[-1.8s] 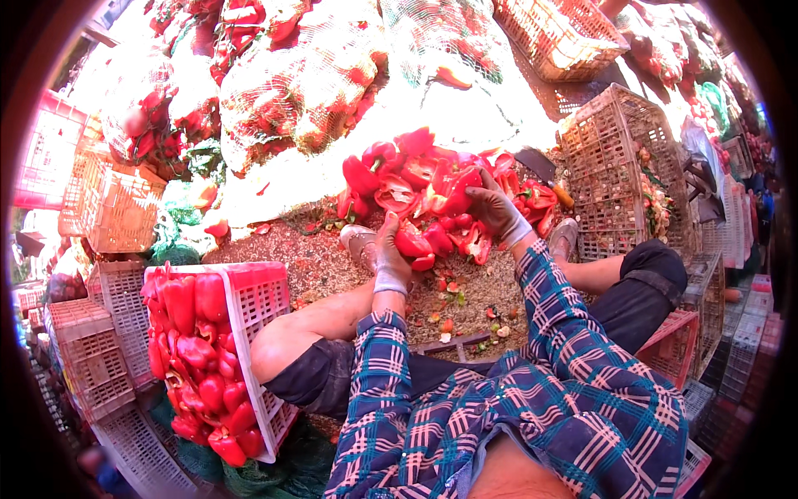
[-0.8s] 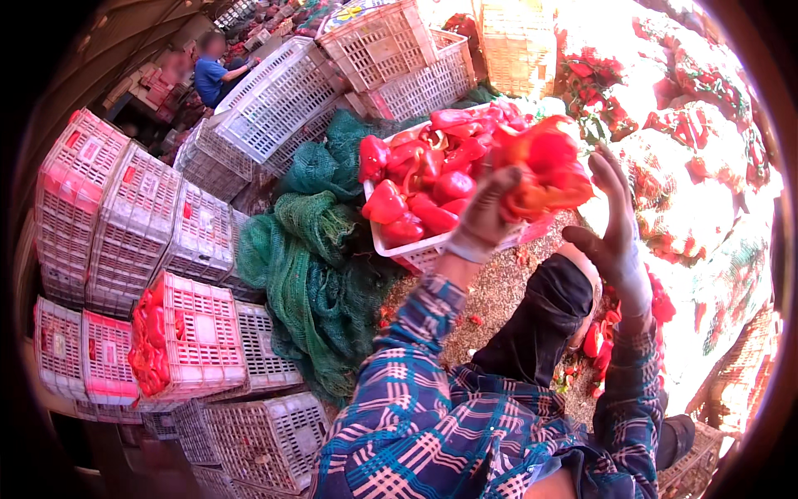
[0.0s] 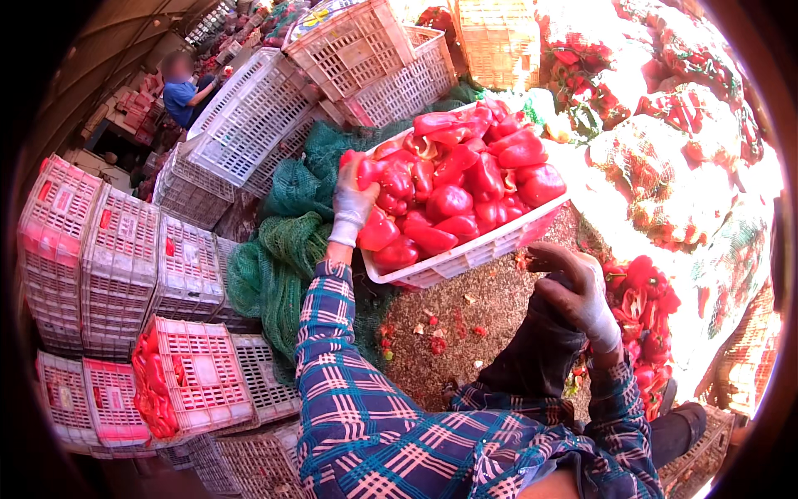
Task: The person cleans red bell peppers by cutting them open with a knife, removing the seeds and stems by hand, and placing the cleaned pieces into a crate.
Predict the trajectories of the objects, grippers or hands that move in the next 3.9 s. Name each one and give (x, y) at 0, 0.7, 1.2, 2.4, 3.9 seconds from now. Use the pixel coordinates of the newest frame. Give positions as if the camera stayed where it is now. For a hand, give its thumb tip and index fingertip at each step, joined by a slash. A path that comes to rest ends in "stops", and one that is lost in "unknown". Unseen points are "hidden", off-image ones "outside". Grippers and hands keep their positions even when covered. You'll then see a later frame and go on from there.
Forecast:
left hand: (375, 185)/(363, 155) (353, 156)/(339, 146) (384, 169)/(367, 150) (365, 152)/(366, 150) (353, 159)/(353, 149)
right hand: (544, 287)/(535, 250) (528, 288)/(522, 253) (496, 285)/(491, 252) (499, 307)/(495, 277) (486, 277)/(488, 249)

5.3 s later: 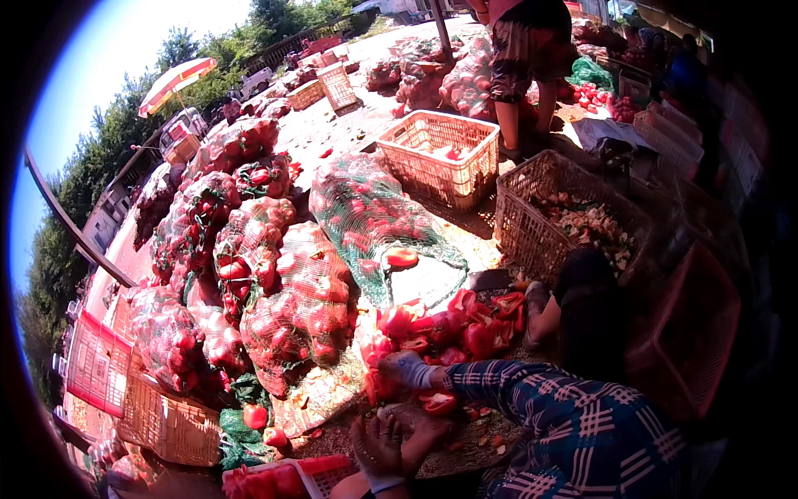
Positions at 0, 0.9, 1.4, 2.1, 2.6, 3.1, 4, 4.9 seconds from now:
cut-open red bell pepper: (380, 382) (380, 389) (397, 393) (428, 387) (415, 415) outside outside outside
left hand: (353, 429)/(360, 415) (385, 397)/(375, 386) (373, 401)/(367, 385) (422, 391)/(409, 384) (393, 417)/(385, 417) outside outside outside/(289, 492)
right hand: (384, 373)/(382, 367) (404, 405)/(382, 387) (484, 236)/(481, 231) (453, 410)/(451, 401) (473, 405)/(466, 406) (393, 397)/(384, 399) (378, 385)/(373, 383) (383, 392)/(376, 388)

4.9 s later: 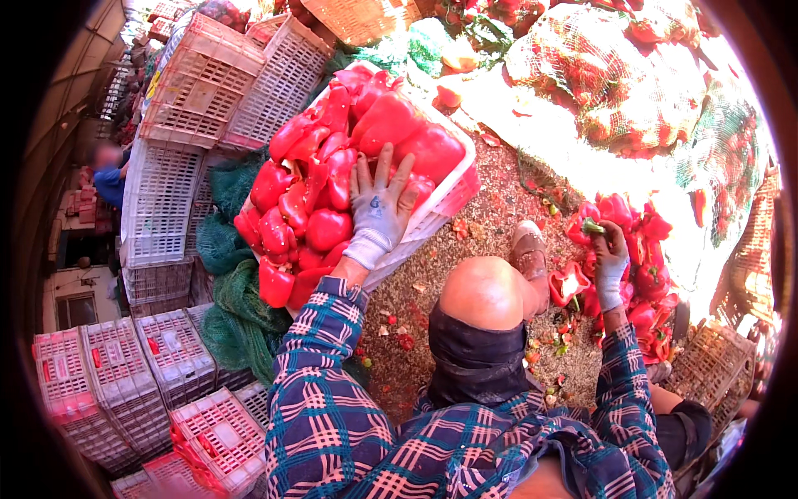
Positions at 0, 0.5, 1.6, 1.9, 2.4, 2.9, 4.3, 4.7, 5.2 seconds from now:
red bell pepper with long stem: (585, 227) (566, 208) (594, 280) (607, 289) (595, 256) (280, 79) (343, 96) (342, 89) hidden
green pepper stem with core: (594, 227) (588, 209) hidden hidden (618, 229) (638, 241) (714, 326) (741, 368) hidden
left hand: (417, 189)/(411, 156) (448, 191)/(437, 153) (594, 255)/(603, 242) (607, 278)/(615, 256) (600, 264)/(596, 241) (318, 83)/(259, 50) (321, 101)/(331, 84) (334, 90)/(328, 64) (631, 254)/(643, 210)
right hand: (597, 232)/(600, 221) (591, 214)/(594, 194) (607, 288)/(623, 239) (616, 282)/(625, 262) (636, 239)/(643, 232) (652, 254)/(655, 249) (701, 342)/(707, 337) (735, 375)/(744, 376) (689, 329)/(701, 319)

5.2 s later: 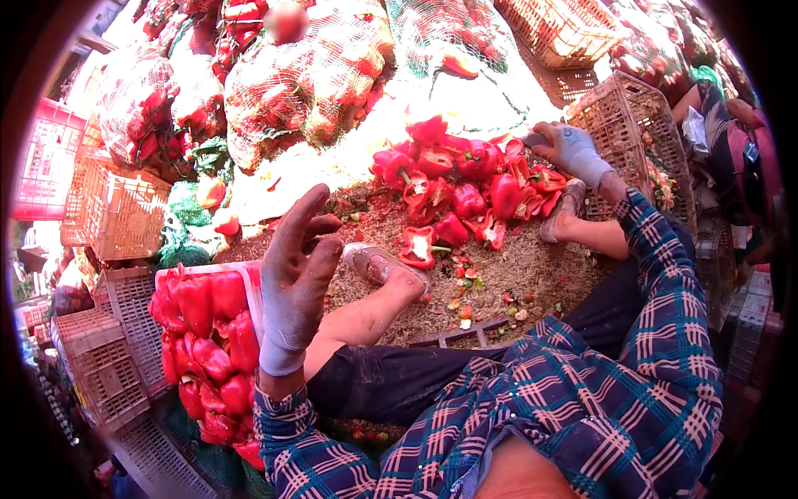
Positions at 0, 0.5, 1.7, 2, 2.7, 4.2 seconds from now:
red bell pepper piece: (424, 196) (425, 196) (370, 233) (363, 241) (354, 311) hidden
torn red bell pepper with core: hidden hidden (410, 206) (402, 233) (414, 212) (360, 246)
left hand: (330, 238)/(316, 193) (368, 226)/(363, 219) (368, 234)/(349, 229) (356, 224)/(350, 221) (399, 218)/(388, 206) (345, 252)/(335, 213)
right hand: (540, 149)/(542, 129) (433, 198)/(434, 192) (426, 200)/(423, 182) (426, 211)/(410, 194) (394, 195)/(393, 178) (366, 271)/(338, 226)

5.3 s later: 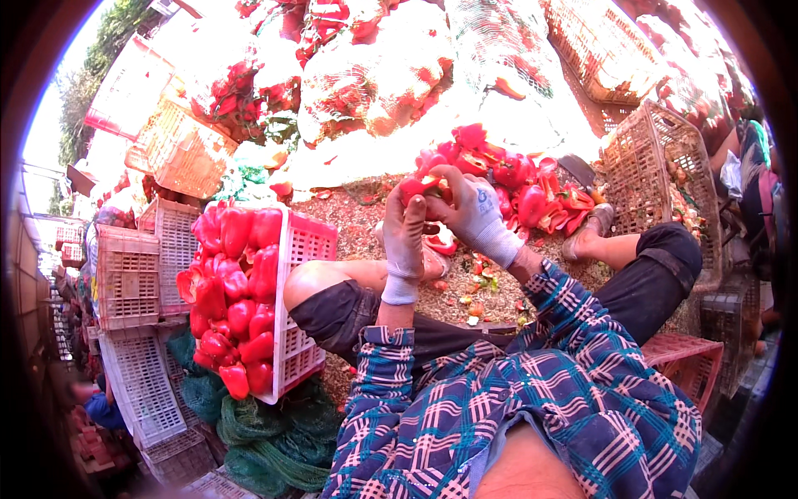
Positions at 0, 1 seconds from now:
torn red bell pepper with core: (424, 190) (437, 223)
left hand: (402, 196)/(418, 188) (431, 207)/(432, 208)
right hand: (428, 201)/(439, 178) (463, 192)/(473, 192)

